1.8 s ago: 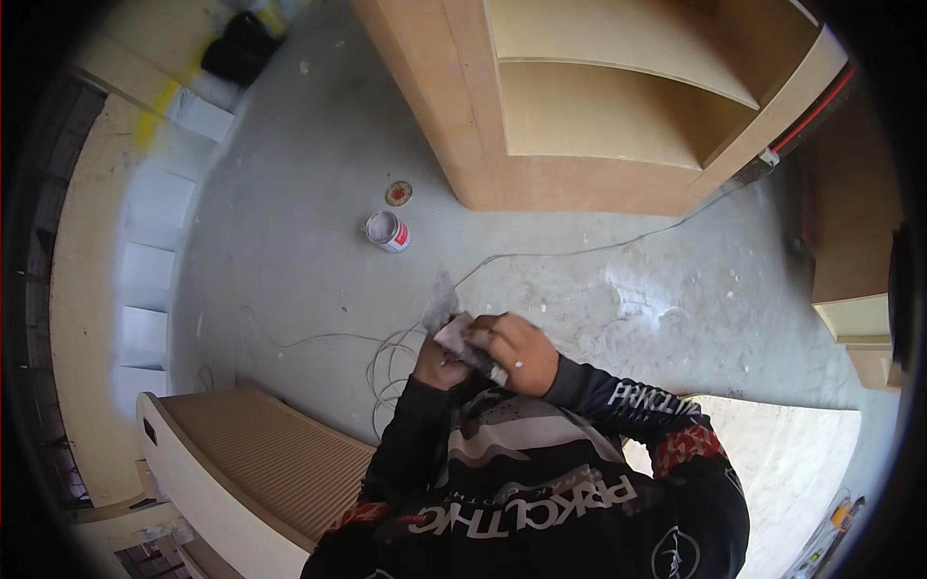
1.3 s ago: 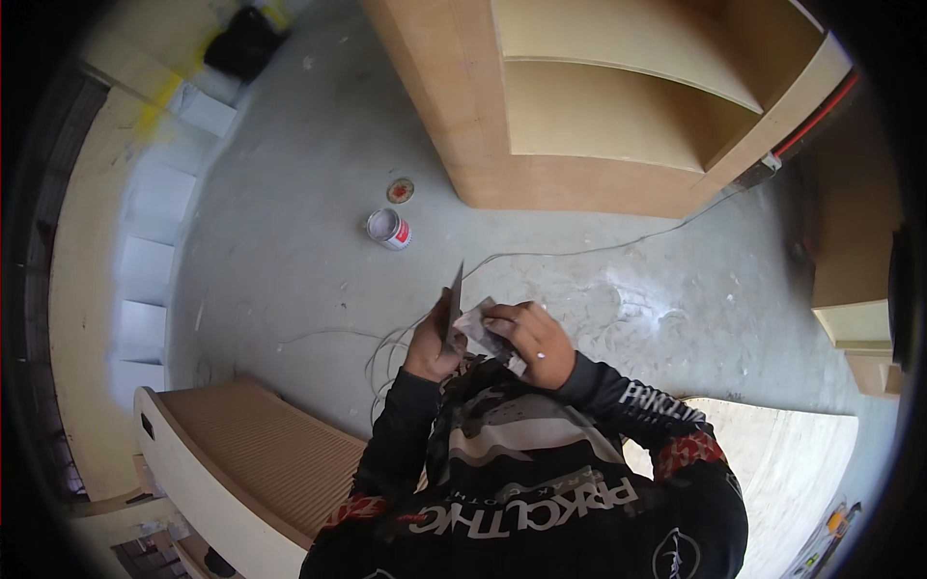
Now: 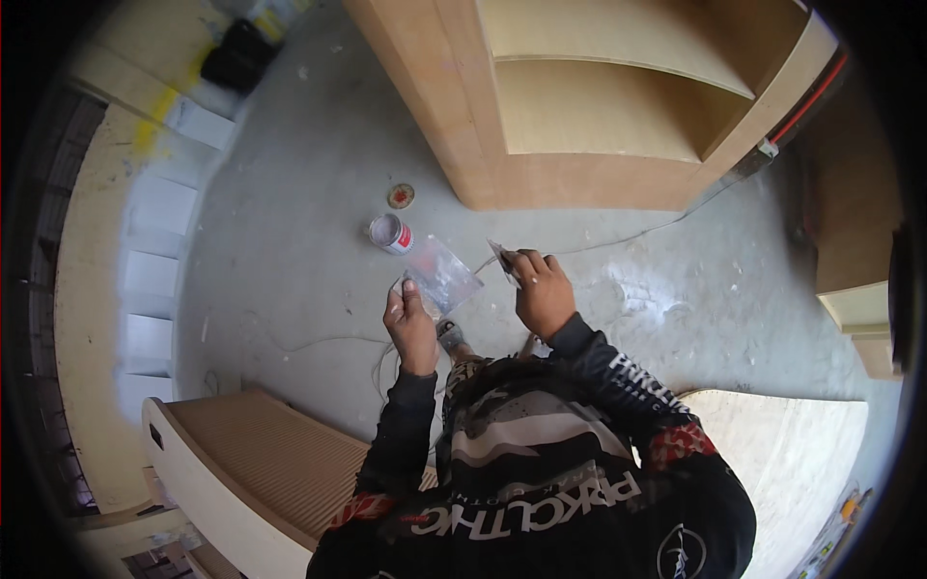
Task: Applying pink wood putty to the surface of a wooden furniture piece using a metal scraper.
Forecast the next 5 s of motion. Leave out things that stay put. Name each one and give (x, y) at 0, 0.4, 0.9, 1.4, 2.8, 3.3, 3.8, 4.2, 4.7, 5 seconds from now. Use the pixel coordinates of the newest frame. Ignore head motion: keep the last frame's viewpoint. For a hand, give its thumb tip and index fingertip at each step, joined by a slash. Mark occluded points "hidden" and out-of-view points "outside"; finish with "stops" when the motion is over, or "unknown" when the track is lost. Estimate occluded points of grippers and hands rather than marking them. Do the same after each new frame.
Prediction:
metal putty scraper: (437, 278) (449, 307) (416, 294) (489, 291) (307, 313) (317, 247) (322, 132) (309, 174) (344, 208) (363, 194)
metal putty scraper: (504, 261) (511, 251) (530, 270) (520, 286) (295, 148) (488, 222) (405, 159) (369, 187) (395, 234) (390, 233)
left hand: (407, 283)/(420, 286) (421, 286)/(426, 305) (414, 308)/(408, 297) (487, 304)/(491, 281) (298, 315)/(312, 309) (313, 257)/(308, 240) (311, 131)/(327, 131) (293, 175)/(302, 174) (335, 207)/(340, 207) (359, 195)/(361, 195)
right hand: (522, 284)/(510, 259) (530, 274)/(507, 252) (540, 258)/(533, 260) (527, 289)/(533, 319) (291, 146)/(303, 132) (487, 210)/(492, 204) (406, 161)/(409, 161) (366, 189)/(370, 191) (388, 232)/(394, 236) (394, 243)/(399, 244)

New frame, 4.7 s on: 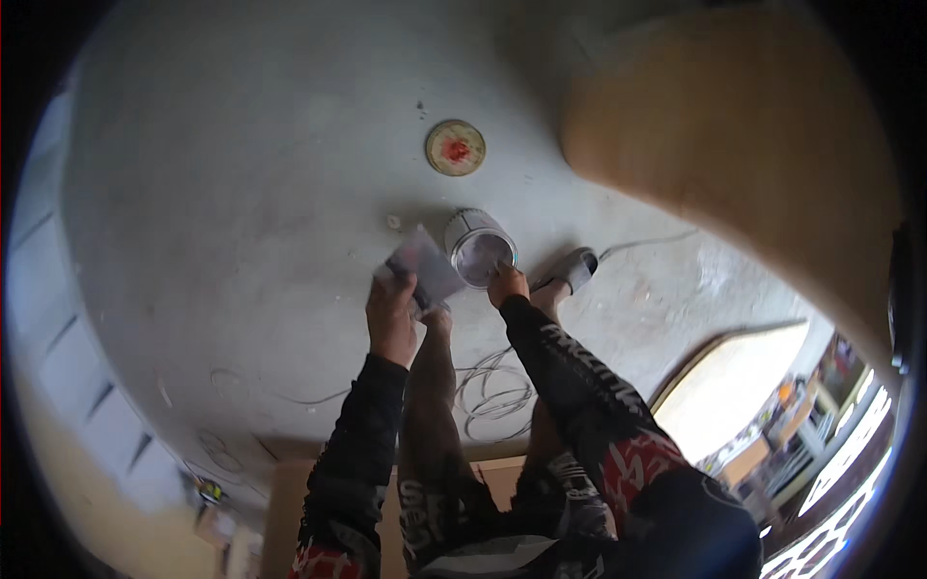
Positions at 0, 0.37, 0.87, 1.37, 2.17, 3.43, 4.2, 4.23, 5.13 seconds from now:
metal putty scraper: (420, 271) (428, 199) (423, 246) (463, 244) (412, 232) (663, 396) outside outside (758, 503)
metal putty scraper: (500, 266) (489, 266) (474, 265) (521, 293) (486, 179) (724, 381) outside outside (777, 530)
left hand: (397, 276)/(394, 259) (423, 208)/(416, 197) (415, 249)/(414, 244) (442, 232)/(451, 225) (380, 214)/(405, 198) (631, 427)/(664, 364) outside/(728, 576) outside/(731, 565) (776, 505)/(782, 482)
right hand: (488, 266)/(491, 264) (469, 256)/(473, 251) (485, 283)/(480, 269) (527, 327)/(531, 306) (497, 195)/(480, 179) (731, 385)/(734, 393) outside outside (754, 543)/(767, 547)

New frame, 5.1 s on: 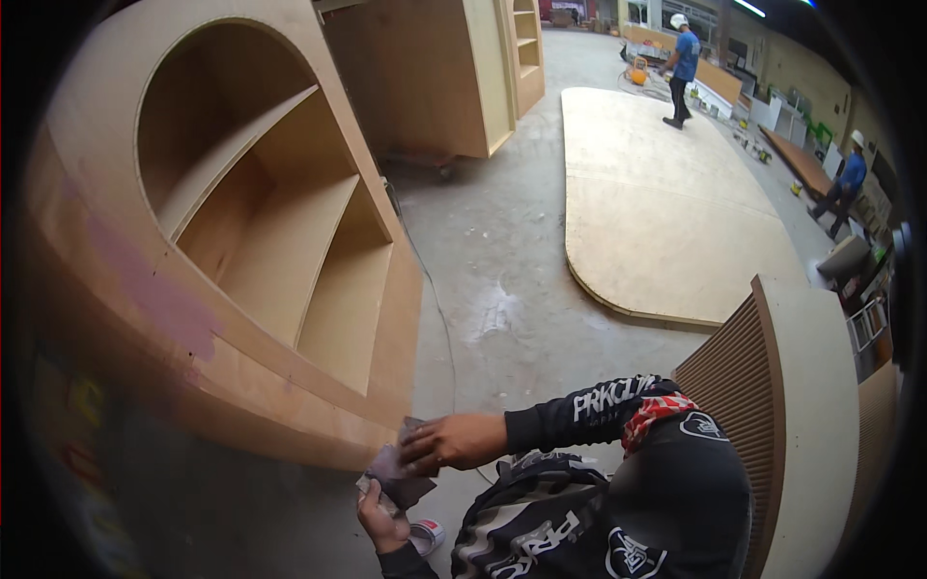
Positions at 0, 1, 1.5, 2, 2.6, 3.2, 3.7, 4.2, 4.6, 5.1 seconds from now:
metal putty scraper: (395, 482) (389, 451) (405, 459) (427, 466) (419, 503) (423, 463) (408, 468) (397, 451) (443, 468) (405, 477)
metal putty scraper: (414, 441) (438, 431) (428, 454) (471, 458) (439, 466) (451, 414) (434, 435) (453, 429) (468, 428) (450, 425)
left hand: (374, 481)/(376, 465) (373, 471)/(383, 466) (394, 477)/(398, 460) (452, 493)/(432, 471) (428, 489)/(419, 473) (407, 467)/(404, 452) (387, 476)/(388, 458) (390, 472)/(385, 460) (415, 473)/(427, 456) (380, 487)/(385, 468)
right hand: (437, 465)/(406, 473) (455, 432)/(442, 420) (476, 450)/(442, 463) (476, 448)/(457, 451) (484, 471)/(454, 487) (478, 437)/(455, 444) (478, 439)/(446, 442) (473, 427)/(457, 419) (491, 433)/(462, 422) (489, 435)/(455, 441)

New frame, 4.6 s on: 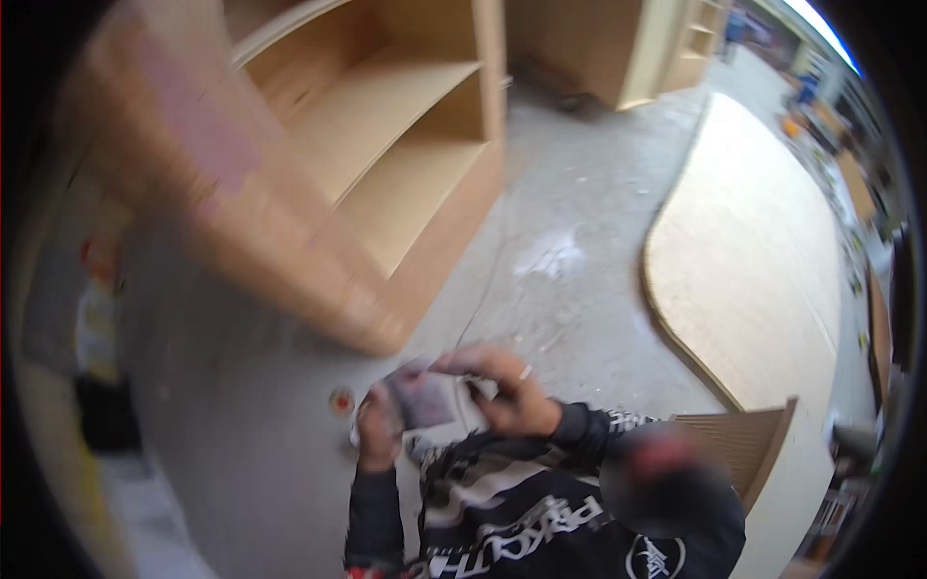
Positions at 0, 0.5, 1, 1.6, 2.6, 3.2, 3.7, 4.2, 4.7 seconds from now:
metal putty scraper: (411, 400) (373, 386) (397, 388) (367, 388) (381, 384) (438, 401) (384, 393) (397, 399) (401, 400)
metal putty scraper: (452, 379) (441, 360) (450, 359) (453, 379) (413, 383) (484, 363) (418, 385) (439, 380) (428, 385)
left hand: (380, 392)/(402, 378) (344, 384)/(359, 368) (370, 381)/(381, 367) (351, 388)/(366, 364) (378, 397)/(386, 368) (432, 445)/(438, 418) (378, 405)/(386, 378) stops
right hand: (474, 395)/(448, 371) (474, 389)/(436, 379) (454, 399)/(424, 392) (465, 391)/(437, 376) (457, 408)/(420, 409) (492, 337)/(471, 340) (473, 414)/(429, 414) (475, 405)/(434, 408) (468, 408)/(425, 401)

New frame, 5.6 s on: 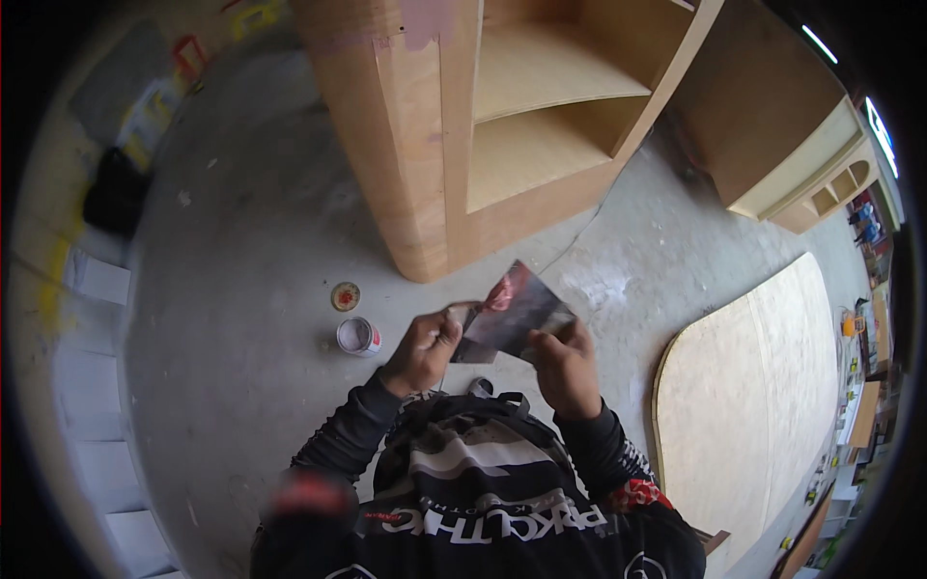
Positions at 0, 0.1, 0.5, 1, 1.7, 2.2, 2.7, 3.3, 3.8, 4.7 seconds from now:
metal putty scraper: (472, 336) (470, 331) (445, 307) (493, 335) (430, 316) (434, 300) (413, 262) (451, 333) (415, 303) (344, 193)
metal putty scraper: (520, 310) (532, 312) (499, 326) (549, 345) (498, 323) (480, 309) (518, 314) (506, 313) (473, 325) outside
left hand: (458, 324)/(475, 317) (447, 318)/(471, 302) (426, 300)/(442, 281) (480, 379)/(490, 361) (409, 309)/(429, 293) (415, 302)/(437, 288) (402, 282)/(399, 263) (428, 303)/(432, 319) (393, 283)/(415, 268) (320, 187)/(331, 172)
right hand: (536, 339)/(537, 318) (543, 337)/(550, 309) (506, 346)/(489, 319) (575, 331)/(548, 320) (530, 357)/(492, 328) (495, 353)/(466, 332) (531, 336)/(527, 309) (520, 343)/(514, 312) (492, 358)/(466, 329) outside

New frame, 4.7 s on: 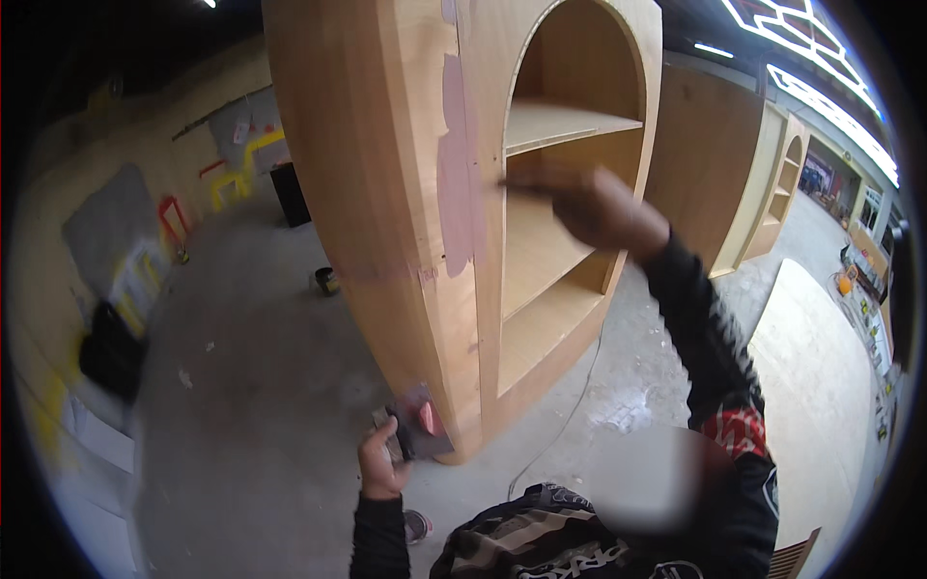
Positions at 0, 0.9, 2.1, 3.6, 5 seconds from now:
metal putty scraper: (417, 426) (428, 453) (427, 460) (407, 429) (439, 392)
metal putty scraper: (521, 185) (442, 73) (469, 83) (495, 15) (461, 278)
left hand: (392, 423)/(396, 406) (408, 456)/(410, 444) (409, 462)/(409, 451) (408, 450)/(408, 428) (409, 404)/(417, 395)
right hand: (561, 202)/(505, 192) (467, 101)/(439, 66) (491, 103)/(461, 87) (523, 31)/(505, 14) (472, 303)/(450, 274)

